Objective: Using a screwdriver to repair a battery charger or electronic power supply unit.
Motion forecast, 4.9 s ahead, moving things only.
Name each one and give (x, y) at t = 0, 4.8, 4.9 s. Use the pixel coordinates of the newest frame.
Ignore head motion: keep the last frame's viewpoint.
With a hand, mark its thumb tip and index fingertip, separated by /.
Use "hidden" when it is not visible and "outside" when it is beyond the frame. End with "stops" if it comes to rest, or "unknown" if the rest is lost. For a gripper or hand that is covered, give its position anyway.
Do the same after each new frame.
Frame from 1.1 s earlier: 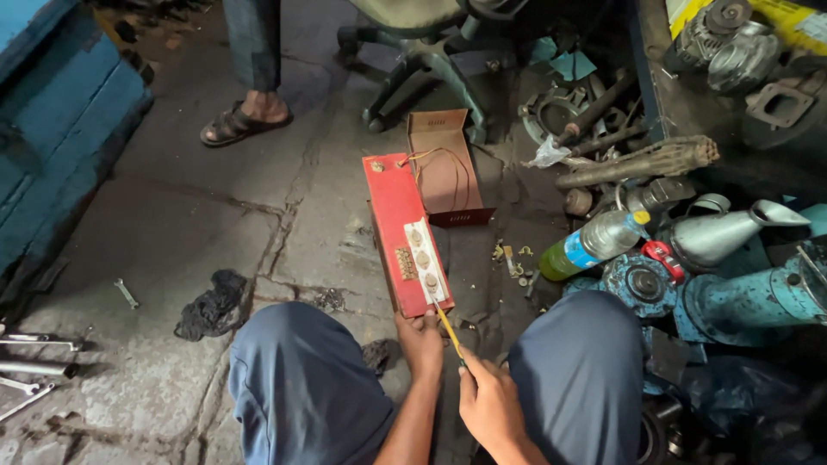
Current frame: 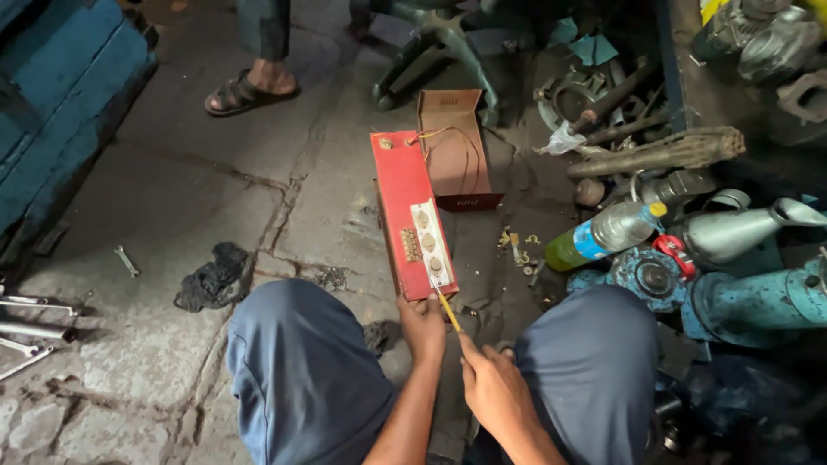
screwdriver with green handle and yellow shaft: (454, 322) hidden (456, 271)
battery charger with red metal panel: (412, 216) (420, 200) (399, 173)
left hand: (433, 296)/(415, 287) (407, 252)/(382, 243) (419, 258)/(395, 243)
right hand: (467, 362)/(462, 330) (432, 280)/(427, 274) (441, 285)/(438, 279)

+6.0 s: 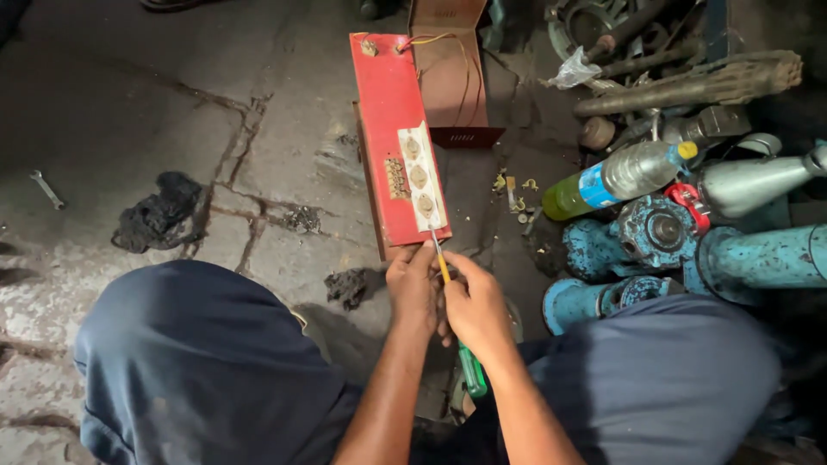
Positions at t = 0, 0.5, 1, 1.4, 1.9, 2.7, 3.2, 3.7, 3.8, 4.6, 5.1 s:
screwdriver with green handle and yellow shaft: (450, 285) (443, 282) (441, 281) (440, 279) (452, 293) (492, 292) (503, 257) (498, 242) (495, 220) (448, 179) (521, 179)
left hand: (428, 244)/(432, 242) (431, 255)/(432, 244) (424, 247)/(423, 241) (422, 244)/(423, 243) (420, 246)/(429, 250) (424, 253)/(436, 247) (424, 264)/(424, 248) (416, 248)/(413, 234) (415, 245)/(411, 230) (411, 244)/(415, 234) (400, 251)/(407, 242)
right hand: (449, 284)/(438, 257) (441, 289)/(437, 253) (441, 288)/(437, 260) (439, 289)/(435, 259) (442, 298)/(439, 272) (434, 260)/(436, 255) (447, 240)/(452, 244) (438, 233)/(442, 227) (436, 226)/(439, 221) (427, 215)/(428, 205) (460, 205)/(462, 200)

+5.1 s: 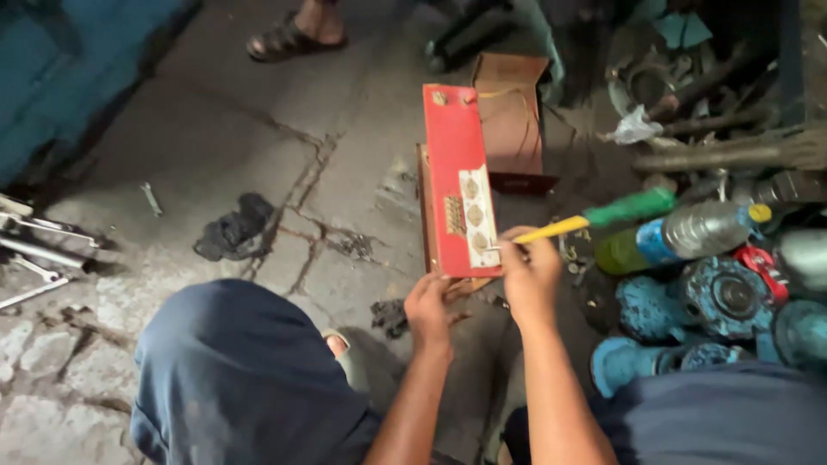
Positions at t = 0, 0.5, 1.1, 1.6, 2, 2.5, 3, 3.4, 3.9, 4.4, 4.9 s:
screwdriver with green handle and yellow shaft: (571, 225) (609, 256) (509, 250) (509, 307) (581, 315) (514, 347) (517, 349) (526, 342) (529, 342) (518, 338) (518, 333)
battery charger with red metal panel: (461, 181) (463, 172) (463, 172) (463, 172) (463, 172) (465, 168) (466, 163) (469, 162) (470, 163) stops
left hand: (441, 278)/(448, 271) (432, 299)/(433, 294) (436, 282)/(435, 276) (463, 299)/(481, 289) (457, 288)/(456, 273) (463, 279)/(474, 283) (470, 272)/(483, 274) (472, 275)/(486, 278) stops
right hand: (506, 242)/(509, 238) (537, 241)/(546, 231) (456, 260)/(459, 257) (444, 289)/(448, 287) (507, 271)/(512, 271) (489, 280)/(492, 276) (491, 283)/(493, 279) (496, 278)/(498, 275) (491, 281)/(492, 278) (490, 276)/(494, 271) (490, 272)/(493, 268)

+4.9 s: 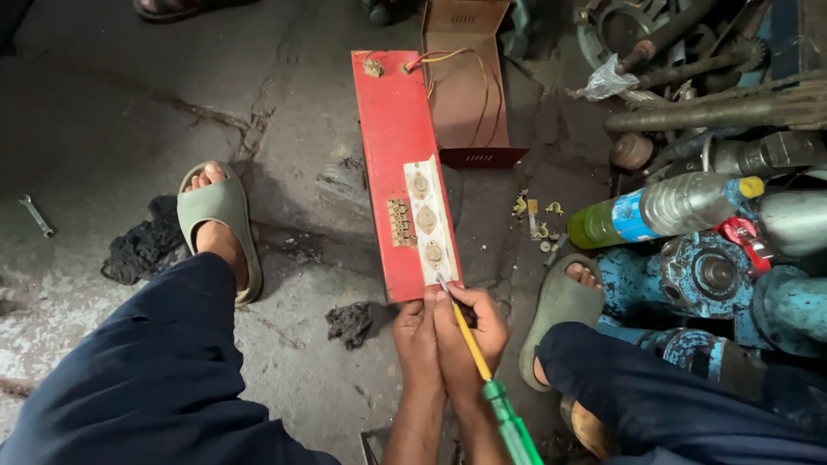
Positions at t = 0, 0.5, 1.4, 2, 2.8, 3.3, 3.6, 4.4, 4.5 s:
battery charger with red metal panel: (406, 176) (405, 176) (408, 174) (409, 177) (404, 180) (398, 181) (400, 182) (408, 193) (403, 206)
right hand: (447, 296)/(450, 290) (444, 299)/(448, 292) (443, 291)/(448, 287) (447, 291)/(452, 286) (439, 292)/(446, 285) (435, 290)/(446, 284) (437, 289)/(449, 283) (443, 298)/(453, 298) (448, 305)/(456, 306)

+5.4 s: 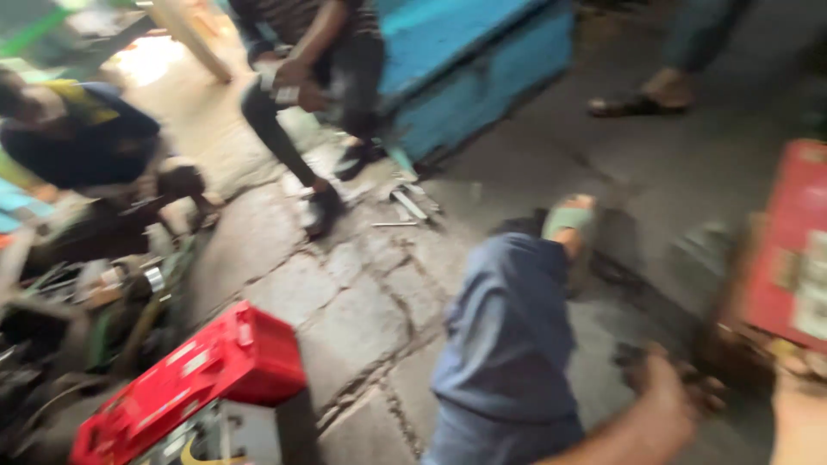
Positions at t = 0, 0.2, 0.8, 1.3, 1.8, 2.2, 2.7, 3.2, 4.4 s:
screwdriver with green handle and yellow shaft: outside outside outside (665, 414) stops
left hand: (650, 350)/(684, 370) (668, 351)/(699, 375) (634, 419)/(619, 429) (668, 451)/(647, 431) outside/(646, 444) outside/(649, 446) outside/(653, 447) outside/(653, 454) outside

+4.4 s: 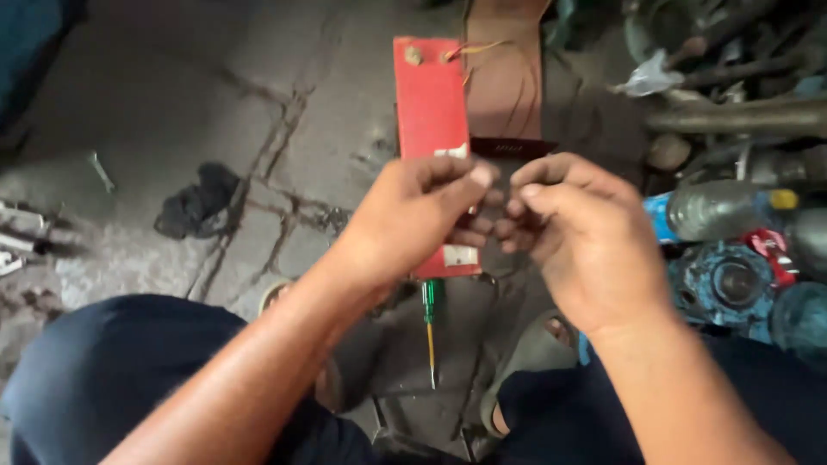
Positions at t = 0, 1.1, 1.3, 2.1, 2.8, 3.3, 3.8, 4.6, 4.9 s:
left hand: (484, 174)/(496, 188) (337, 289)/(339, 280) (341, 283)/(342, 278) (498, 206)/(518, 186) (492, 196)/(524, 167) (513, 179)/(513, 166) (485, 155)/(504, 124) outside/(584, 414) unknown
right hand: (543, 191)/(526, 186) (554, 220)/(535, 218) (553, 219)/(535, 219) (563, 174)/(536, 186) (557, 168)/(533, 178) (553, 165)/(531, 171) (551, 173)/(535, 171) (549, 161)/(531, 167) (567, 176)/(547, 177)

